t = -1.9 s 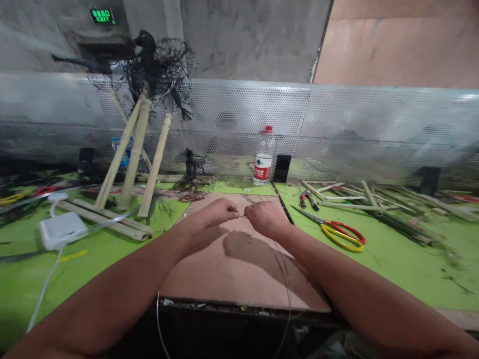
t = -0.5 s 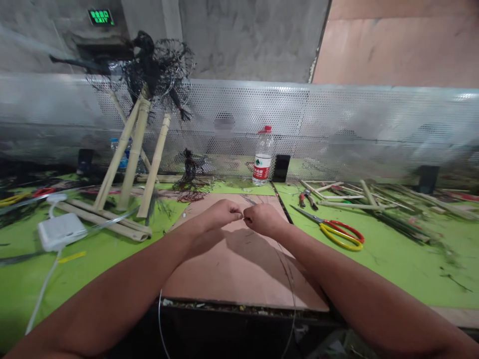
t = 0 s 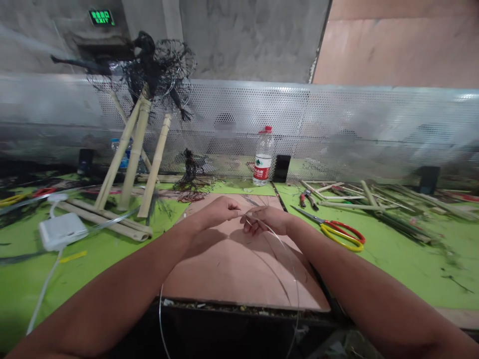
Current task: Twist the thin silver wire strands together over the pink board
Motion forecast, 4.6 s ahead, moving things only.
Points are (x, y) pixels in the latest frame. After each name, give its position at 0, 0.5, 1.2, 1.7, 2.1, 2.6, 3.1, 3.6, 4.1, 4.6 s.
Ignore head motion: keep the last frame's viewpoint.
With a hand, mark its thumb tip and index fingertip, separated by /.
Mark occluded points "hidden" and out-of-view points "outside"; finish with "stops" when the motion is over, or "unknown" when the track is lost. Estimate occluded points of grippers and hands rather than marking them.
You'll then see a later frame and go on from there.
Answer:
right hand: (248, 214)/(245, 223) (248, 216)/(253, 222) (254, 199)/(253, 214) (248, 213)/(248, 225) (244, 217)/(251, 225) (244, 216)/(251, 221) (250, 216)/(246, 222) (252, 216)/(249, 219) (247, 216)/(251, 219) (252, 208)/(252, 220)

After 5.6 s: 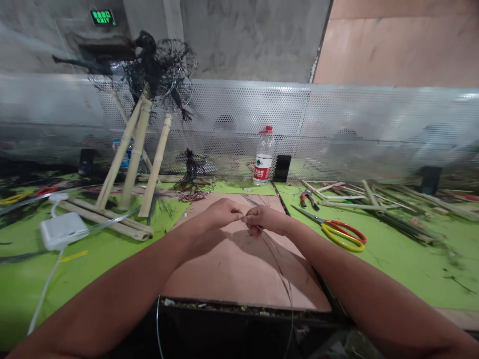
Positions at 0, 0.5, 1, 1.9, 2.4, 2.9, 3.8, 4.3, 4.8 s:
thin silver wire strands: (245, 216) (245, 211) (244, 214) (244, 207) (247, 205) (247, 209) (245, 218) (248, 217) (248, 216)
left hand: (244, 217)/(237, 223) (242, 211)/(231, 215) (244, 213)/(236, 220) (242, 207)/(235, 213) (246, 204)/(240, 212) (245, 207)/(237, 214) (241, 217)/(232, 221) (244, 216)/(236, 220) (246, 216)/(240, 222)
right hand: (243, 220)/(251, 228) (251, 206)/(250, 217) (245, 218)/(248, 224) (251, 208)/(246, 209) (248, 211)/(248, 213) (247, 215)/(249, 217) (250, 216)/(253, 218) (260, 194)/(261, 205) (249, 218)/(253, 225)

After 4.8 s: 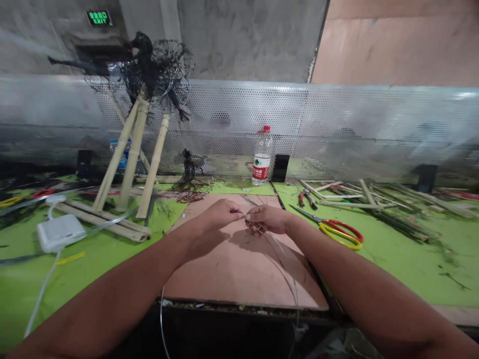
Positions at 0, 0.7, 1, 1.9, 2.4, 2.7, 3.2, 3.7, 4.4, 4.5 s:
right hand: (247, 218)/(251, 225) (254, 198)/(248, 217) (248, 208)/(249, 224) (244, 221)/(250, 222) (251, 205)/(253, 220) (248, 214)/(256, 220) (248, 211)/(251, 216) (249, 202)/(253, 215) (250, 219)/(251, 223) (251, 219)/(250, 224)

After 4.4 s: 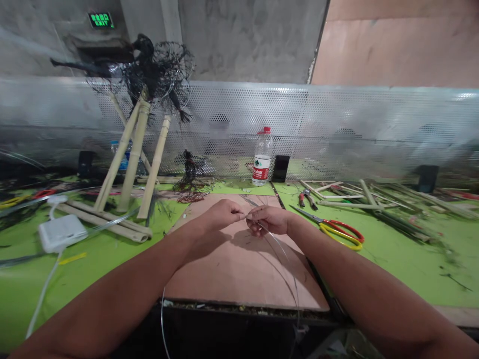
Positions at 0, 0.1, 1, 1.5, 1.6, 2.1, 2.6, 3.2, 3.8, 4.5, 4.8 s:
right hand: (251, 219)/(251, 224) (251, 220)/(251, 224) (248, 220)/(250, 226) (247, 218)/(251, 223) (248, 218)/(250, 223) (248, 218)/(249, 223) (250, 204)/(250, 219) (248, 214)/(255, 220) (242, 219)/(248, 223) (248, 204)/(244, 217) (247, 205)/(247, 218)

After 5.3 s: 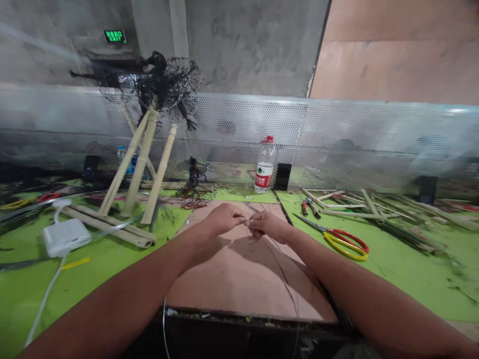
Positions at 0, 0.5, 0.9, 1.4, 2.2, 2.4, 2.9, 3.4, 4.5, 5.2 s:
right hand: (245, 223)/(254, 231) (248, 218)/(255, 229) (253, 213)/(248, 224) (249, 222)/(252, 229) (246, 224)/(251, 221) (249, 216)/(250, 221) (250, 209)/(251, 217) (252, 212)/(252, 217) (254, 217)/(254, 227) (251, 215)/(256, 224)

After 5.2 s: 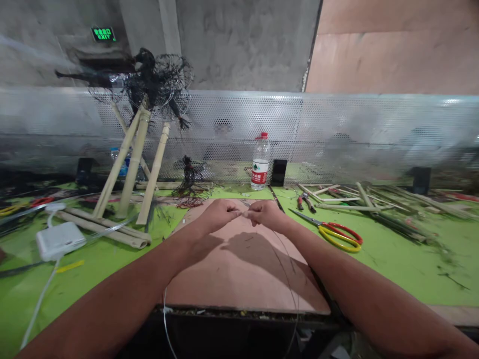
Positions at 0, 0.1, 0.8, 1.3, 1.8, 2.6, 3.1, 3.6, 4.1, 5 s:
right hand: (244, 212)/(250, 221) (250, 204)/(248, 215) (248, 222)/(246, 224) (251, 216)/(251, 219) (247, 223)/(248, 226) (247, 213)/(248, 222) (244, 221)/(249, 227) (245, 224)/(248, 222) (244, 218)/(248, 219) (245, 217)/(252, 224)

